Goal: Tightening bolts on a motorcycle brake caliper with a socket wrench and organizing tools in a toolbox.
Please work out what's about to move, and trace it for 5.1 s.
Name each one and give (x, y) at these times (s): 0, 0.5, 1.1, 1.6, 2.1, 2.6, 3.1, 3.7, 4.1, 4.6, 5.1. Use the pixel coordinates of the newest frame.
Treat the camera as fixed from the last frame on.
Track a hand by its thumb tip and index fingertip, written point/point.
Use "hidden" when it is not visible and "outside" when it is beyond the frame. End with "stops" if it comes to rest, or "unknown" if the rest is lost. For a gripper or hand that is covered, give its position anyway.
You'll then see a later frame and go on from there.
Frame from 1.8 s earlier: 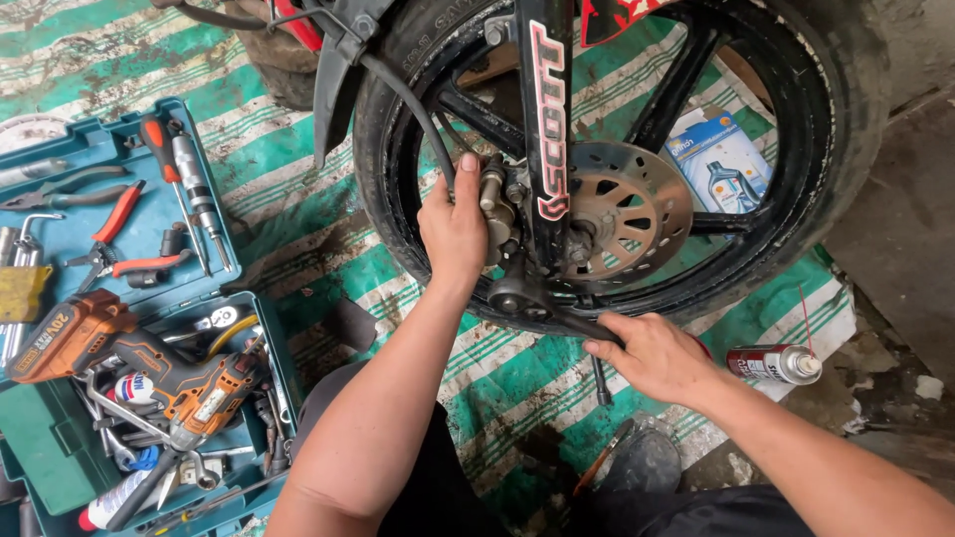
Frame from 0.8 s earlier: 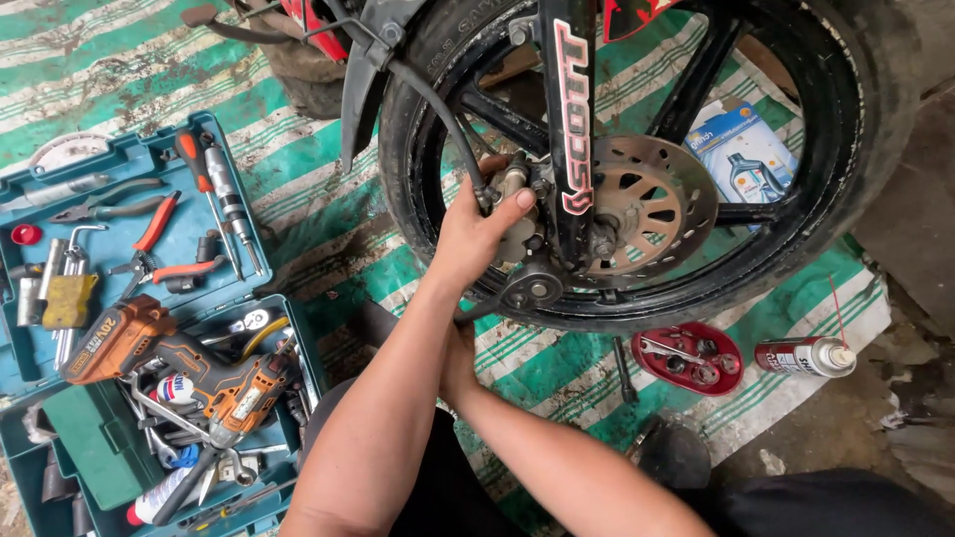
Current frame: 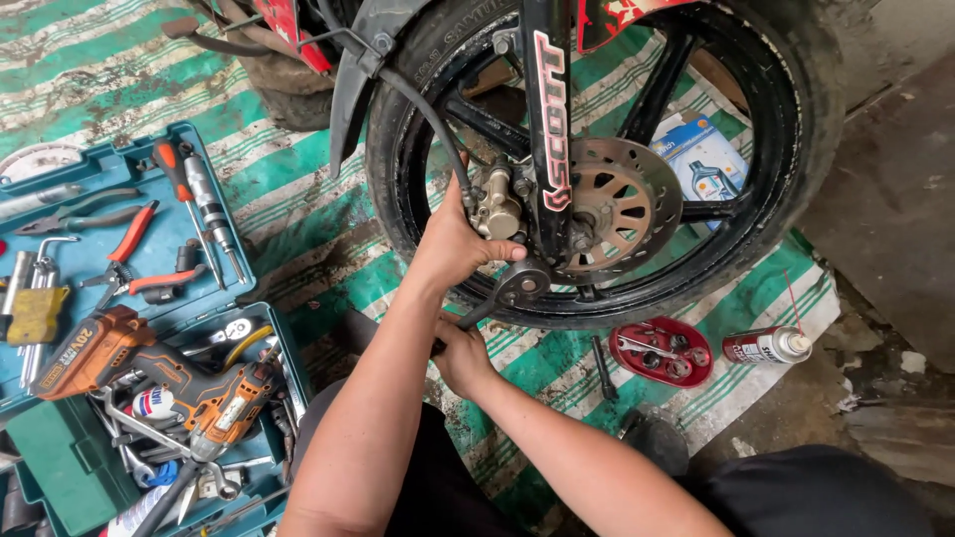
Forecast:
black ratchet socket wrench: (480, 310) (554, 315) (532, 319) (483, 313) (577, 303) (525, 323) (516, 325) (500, 328) (536, 333) (553, 314) (554, 325)
left hand: (536, 255)/(467, 155) (534, 259)/(471, 160) (531, 263)/(476, 163) (536, 264)/(480, 162) (532, 263)/(478, 168) (531, 266)/(481, 170) (532, 265)/(480, 163) (536, 270)/(490, 166) (537, 265)/(483, 166) (522, 209)/(465, 165) (527, 206)/(468, 172)
right hand: (430, 318)/(427, 324) (552, 345)/(568, 354) (510, 332)/(520, 356) (411, 319)/(414, 316) (595, 324)/(612, 328) (494, 337)/(496, 346) (488, 333)/(488, 354) (463, 323)/(461, 345) (510, 344)/(517, 360) (562, 335)/(571, 348) (557, 335)/(570, 343)

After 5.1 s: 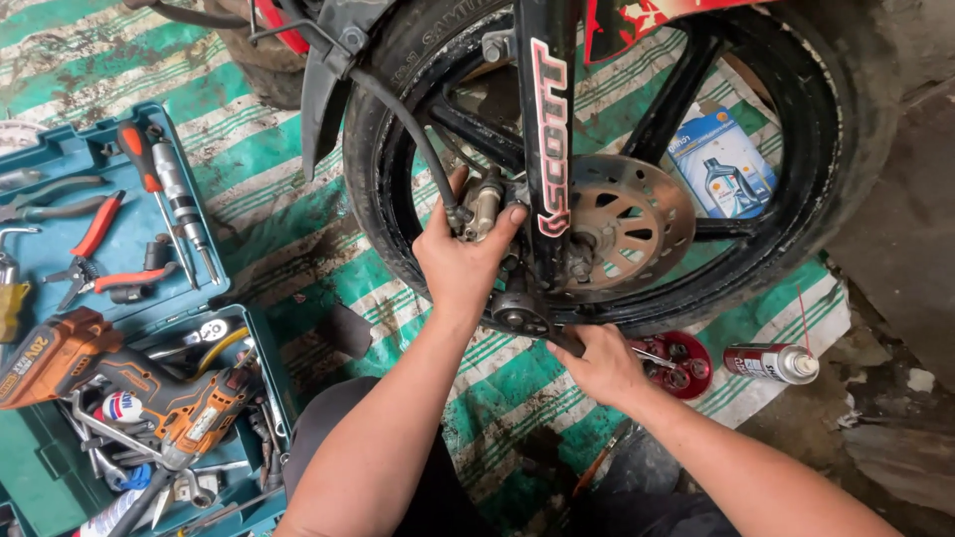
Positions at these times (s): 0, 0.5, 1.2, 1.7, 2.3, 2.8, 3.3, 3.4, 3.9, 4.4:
black ratchet socket wrench: (552, 331) (537, 341) (548, 322) (560, 320) (560, 342) (560, 331) (561, 281) (557, 285) (561, 286) (572, 285)
left hand: (528, 212)/(463, 168) (532, 217)/(465, 176) (462, 200)/(458, 167) (461, 199)/(462, 168) (459, 195)/(464, 169) (460, 182)/(468, 171) (454, 191)/(459, 179) (457, 192)/(464, 182) (461, 198)/(468, 182) (462, 206)/(466, 188)
right hand: (555, 343)/(568, 350) (534, 350)/(543, 361) (556, 346)/(579, 370) (582, 340)/(591, 348) (585, 354)/(592, 351) (576, 356)/(581, 366) (569, 300)/(585, 328) (568, 296)/(578, 322) (612, 309)/(617, 325) (626, 310)/(648, 310)

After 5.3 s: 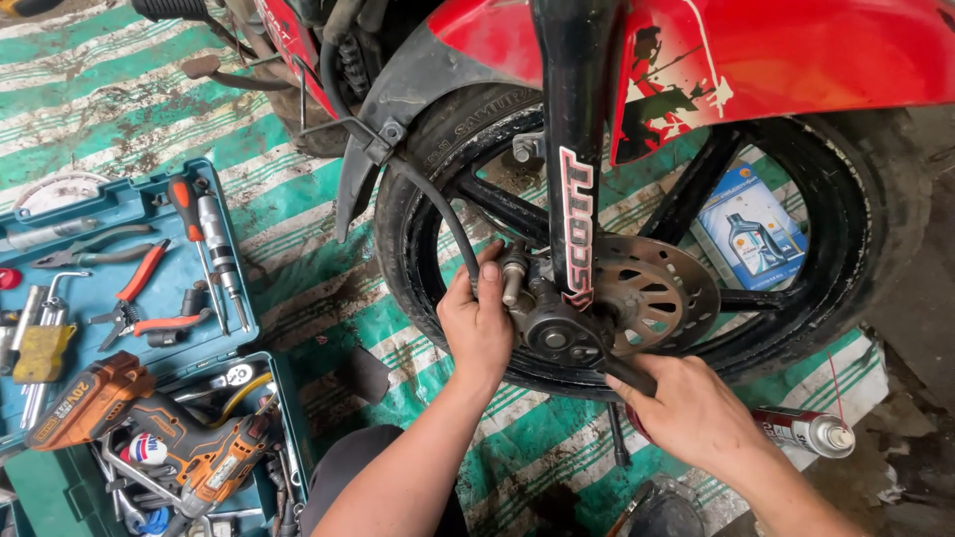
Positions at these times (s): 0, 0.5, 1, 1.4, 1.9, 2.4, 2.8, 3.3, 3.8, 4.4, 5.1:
black ratchet socket wrench: (600, 358) (568, 374) (582, 369) (588, 373) (589, 372) (590, 385) (579, 406) (567, 376) (552, 422) (741, 497) (720, 475)
left hand: (493, 267)/(499, 249) (496, 272)/(502, 252) (498, 270)/(504, 252) (498, 266)/(503, 251) (498, 268)/(503, 252) (495, 272)/(501, 253) (492, 275)/(494, 254) (491, 271)/(494, 252) (485, 260)/(489, 251) (633, 441)/(607, 373) outside/(600, 506)
right hand: (618, 384)/(625, 389) (563, 386)/(579, 390) (598, 382)/(601, 401) (602, 406)/(619, 406) (591, 407)/(628, 406) (608, 421)/(650, 438) (604, 427)/(622, 437) (563, 410)/(576, 422) (582, 483)/(623, 501) outside (767, 517)/(781, 515)

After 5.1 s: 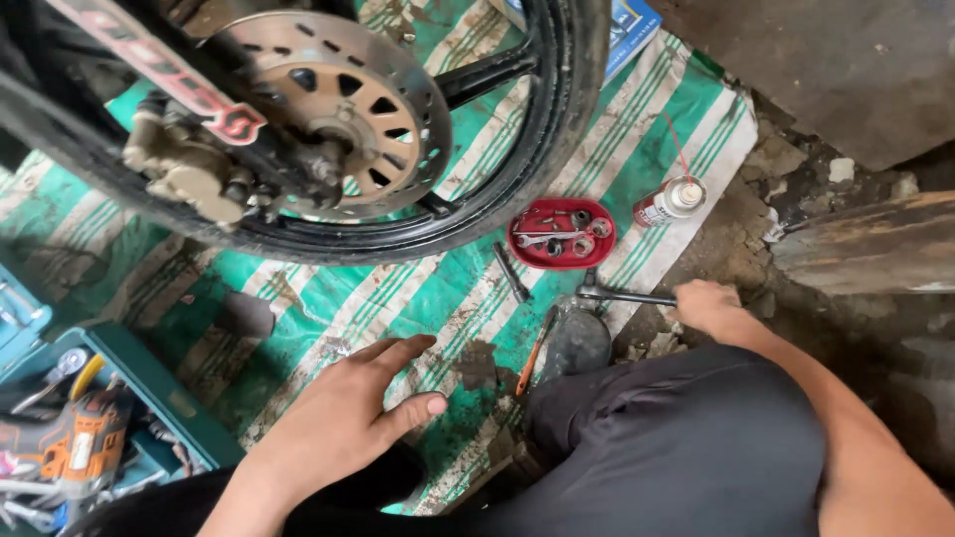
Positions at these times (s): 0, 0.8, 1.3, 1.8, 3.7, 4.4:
black ratchet socket wrench: (634, 297) (625, 326) stops
dark gray rag: hidden hidden hidden outside outside (608, 315)
left hand: (443, 400)/(426, 342) (240, 445)/(363, 348) (364, 425)/(355, 343) (430, 238)/(452, 207) (540, 138)/(663, 159) (552, 218)/(625, 211)
right hand: (673, 315)/(687, 309) (521, 316)/(513, 296) (481, 503)/(469, 462) (532, 277)/(555, 259) outside (598, 180)/(599, 201)

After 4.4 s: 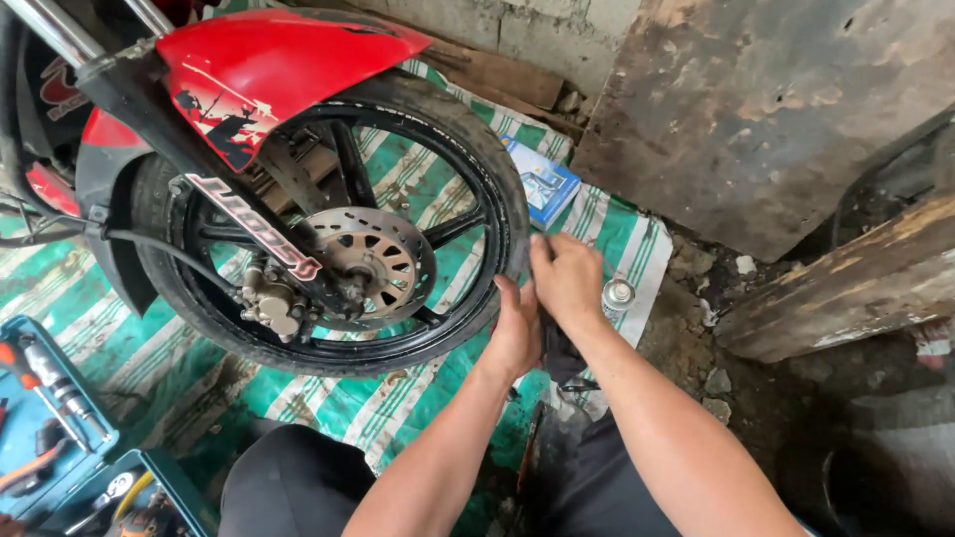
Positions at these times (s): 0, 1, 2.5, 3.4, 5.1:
dark gray rag: (558, 340) (507, 281) (502, 270) (516, 256) hidden
left hand: (491, 264)/(558, 257) (486, 258)/(499, 235) (396, 271)/(482, 249) (500, 256)/(532, 248) (413, 272)/(456, 285)
right hand: (531, 236)/(539, 254) (500, 240)/(498, 225) (521, 216)/(522, 212) (532, 199)/(515, 220) (733, 237)/(713, 212)

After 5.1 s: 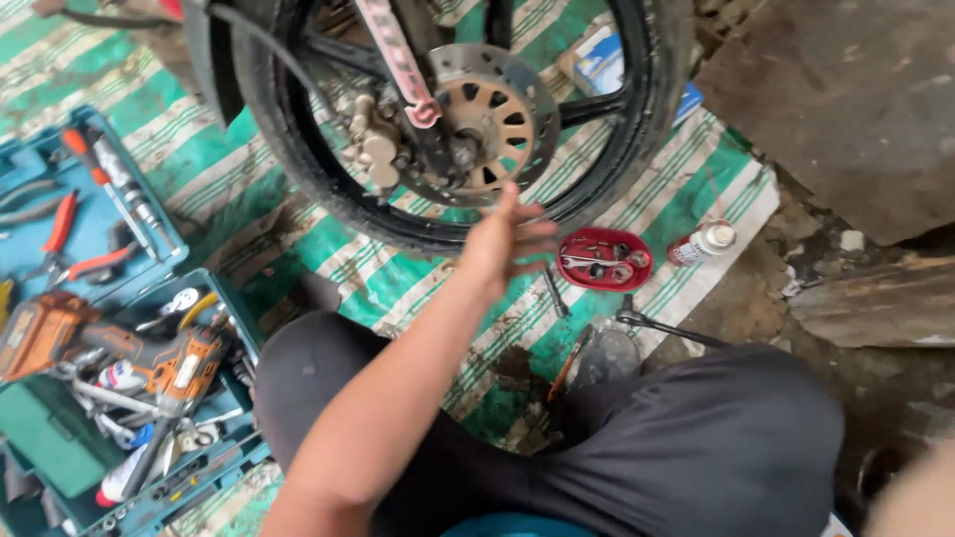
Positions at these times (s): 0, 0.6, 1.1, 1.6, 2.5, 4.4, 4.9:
black ratchet socket wrench: (668, 330) (668, 330) (668, 330) (668, 330) (674, 274) (797, 378) (876, 312)
red oval tray of sockets: (604, 260) (604, 260) (604, 260) (604, 260) (604, 260) (847, 383) outside
black socket extension bar: (555, 292) (564, 293) (568, 293) (540, 321) (573, 330) (536, 278) (498, 288)
left hand: (508, 185)/(540, 212) (558, 311)/(538, 252) (558, 353)/(557, 303) (545, 285)/(527, 312) (600, 321)/(598, 320) (539, 285)/(532, 307) unknown
right hand: (888, 232)/(864, 200) (611, 216)/(578, 227) (574, 318)/(579, 313) (565, 349)/(559, 351) (640, 359)/(632, 346) (791, 409)/(793, 408) (904, 384)/(880, 377)

